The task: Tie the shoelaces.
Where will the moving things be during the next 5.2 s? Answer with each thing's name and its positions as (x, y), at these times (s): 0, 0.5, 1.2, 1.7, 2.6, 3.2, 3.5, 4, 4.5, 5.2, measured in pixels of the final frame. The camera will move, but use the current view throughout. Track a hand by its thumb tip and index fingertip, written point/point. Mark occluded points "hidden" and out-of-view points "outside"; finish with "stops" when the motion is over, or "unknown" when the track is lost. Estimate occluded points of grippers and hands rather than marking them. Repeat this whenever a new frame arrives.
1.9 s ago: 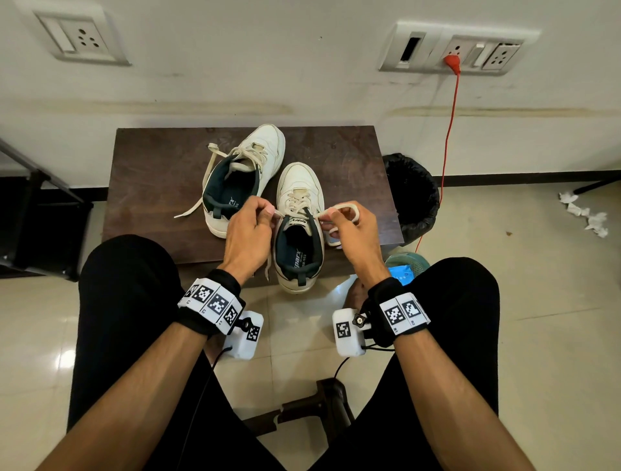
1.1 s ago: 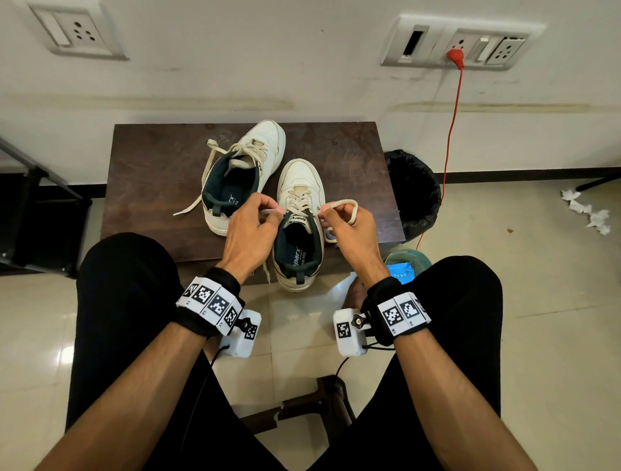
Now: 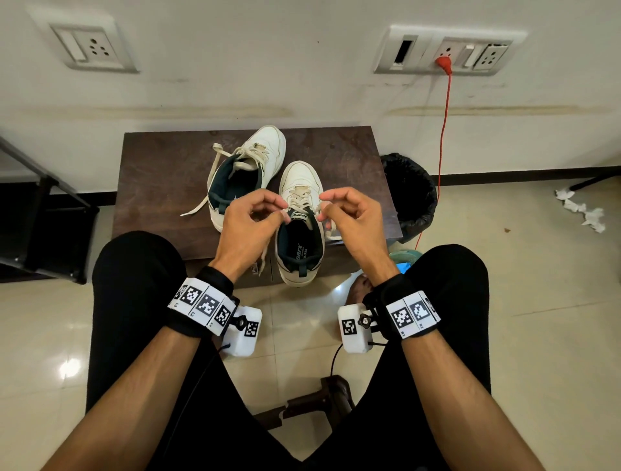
white sneaker with cream laces: (300, 219) (300, 230) (306, 236) (304, 231) (301, 232) (301, 231) stops
left hand: (283, 212)/(286, 207) (276, 231)/(302, 216) (295, 223)/(299, 224) (300, 244)/(299, 259) (273, 220)/(274, 214) (283, 227)/(280, 207) (294, 236)/(292, 210) (296, 248)/(294, 216) (273, 217)/(271, 204) (290, 247)/(290, 244)
right hand: (330, 208)/(323, 201) (333, 218)/(322, 196) (330, 211)/(328, 210) (326, 232)/(311, 225) (332, 210)/(325, 220) (320, 215)/(311, 218) (301, 229)/(284, 236) (304, 226)/(301, 219) (306, 224)/(299, 237) (315, 218)/(308, 245)

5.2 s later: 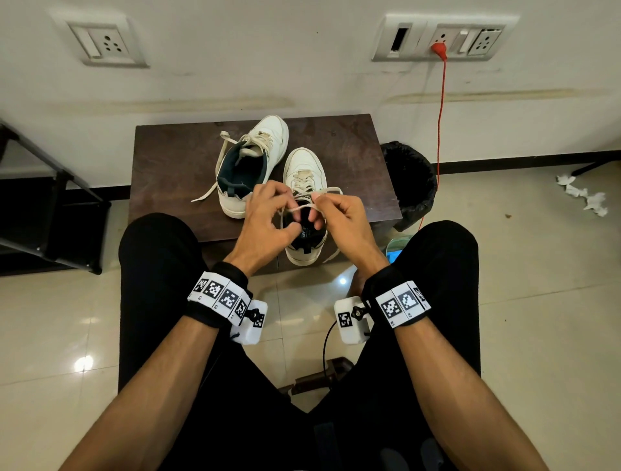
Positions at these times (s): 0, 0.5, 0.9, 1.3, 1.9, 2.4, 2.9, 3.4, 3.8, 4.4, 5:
left hand: (295, 224)/(295, 221) (288, 191)/(284, 207) (299, 219)/(303, 216) (289, 205)/(281, 221) (248, 182)/(249, 197) (234, 173)/(236, 190) (277, 196)/(273, 181) (284, 210)/(283, 210) (301, 221)/(296, 212) (281, 199)/(281, 189) (293, 196)/(293, 195)
right hand: (317, 196)/(312, 221) (313, 207)/(308, 203) (316, 211)/(298, 215) (313, 209)/(316, 197) (361, 187)/(351, 179) (375, 186)/(365, 176) (341, 195)/(337, 177) (329, 191)/(328, 191) (318, 192)/(320, 194) (344, 191)/(349, 175) (322, 192)/(310, 182)

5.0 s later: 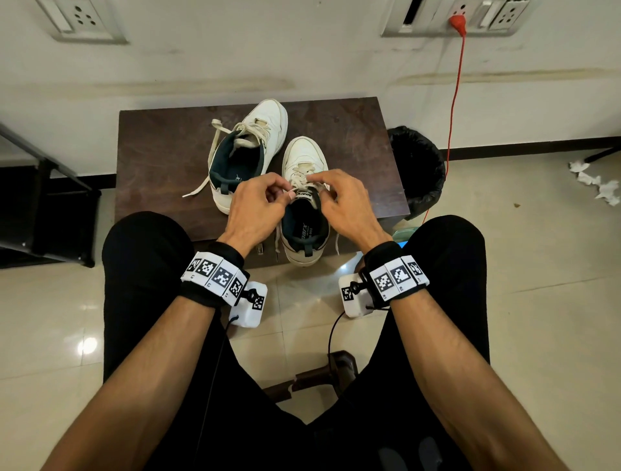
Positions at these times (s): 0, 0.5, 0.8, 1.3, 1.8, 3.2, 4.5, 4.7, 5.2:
left hand: (292, 194)/(292, 192) (279, 186)/(280, 188) (295, 190)/(288, 199) (288, 183)/(284, 194) (289, 172)/(291, 184) (289, 172)/(294, 184) (302, 176)/(292, 183) (301, 179)/(296, 168) (305, 183)/(302, 178)
right hand: (325, 189)/(311, 177) (351, 183)/(344, 180) (323, 194)/(318, 191) (332, 181)/(326, 192) (328, 171)/(322, 184) (296, 183)/(296, 196) (309, 176)/(307, 169) (307, 181)/(305, 172) (315, 175)/(316, 169)

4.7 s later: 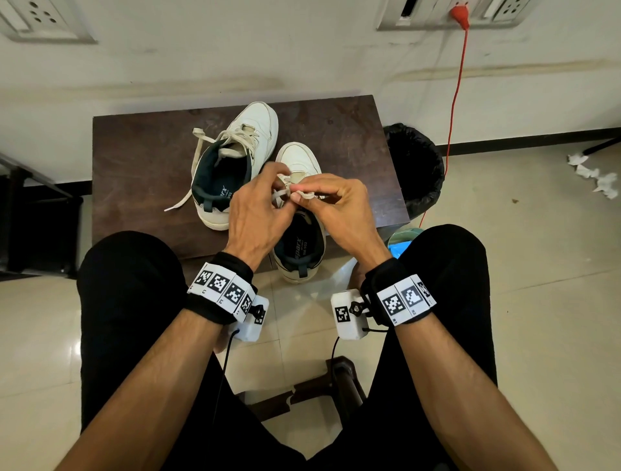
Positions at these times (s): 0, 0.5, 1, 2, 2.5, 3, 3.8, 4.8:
left hand: (294, 194)/(288, 182) (298, 197)/(294, 192) (292, 190)/(294, 189) (257, 172)/(266, 174) (265, 168)/(270, 167) (262, 185)/(263, 174) (262, 172)/(261, 168) (248, 168)/(262, 166)
right hand: (300, 196)/(298, 186) (309, 189)/(309, 183) (316, 183)/(316, 179) (335, 192)/(339, 203) (331, 168)/(321, 176) (336, 180)/(327, 184) (336, 176)/(326, 179) (370, 168)/(362, 178)

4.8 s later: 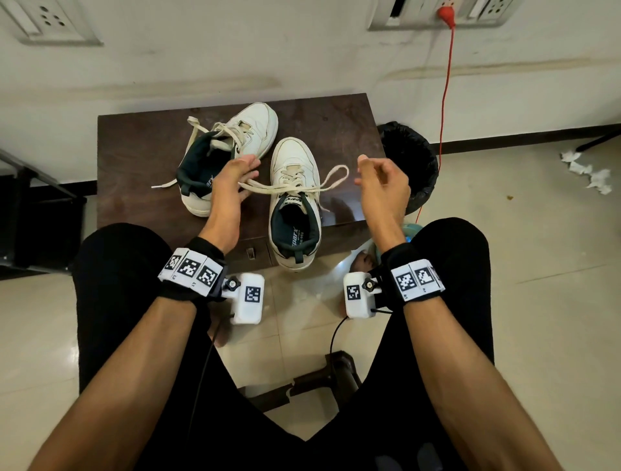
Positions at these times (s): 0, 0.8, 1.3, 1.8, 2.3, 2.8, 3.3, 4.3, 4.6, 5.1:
white sneaker with cream laces: (294, 200) (308, 193) (321, 162) stops
white sneaker with cream laces: (226, 157) (226, 157) (226, 157) (228, 156) (232, 209) stops
left hand: (245, 159)/(259, 158) (287, 206)/(284, 195) (285, 198)/(290, 173) (225, 216)/(222, 190) (224, 222)/(222, 223) (225, 224)/(212, 201) (215, 218)/(198, 200) (228, 204)/(234, 186) (241, 219)/(249, 193) (228, 198)/(237, 184)
right hand: (361, 158)/(355, 169) (326, 210)/(336, 223) (336, 171)/(343, 175) (273, 198)/(271, 196) (252, 223)/(255, 195) (243, 219)/(239, 197) (243, 204)/(245, 193) (251, 217)/(246, 213) (248, 195)/(246, 190) (237, 194)/(233, 186)

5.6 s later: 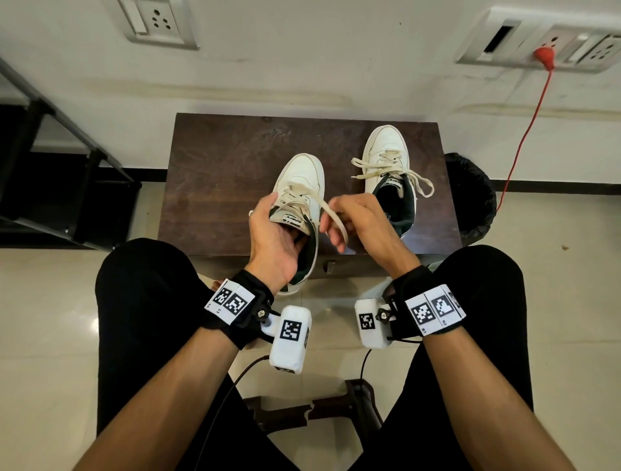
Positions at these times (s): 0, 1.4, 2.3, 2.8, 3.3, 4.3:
left hand: (282, 198)/(299, 197) (279, 206)/(284, 201) (283, 214)/(285, 212) (274, 212)/(275, 217) (278, 219)/(286, 205) (278, 202)/(281, 207)
right hand: (331, 199)/(326, 230) (308, 226)/(315, 214) (308, 224)/(311, 214) (311, 209)/(312, 206) (316, 221)/(316, 212) (320, 206)/(319, 204)

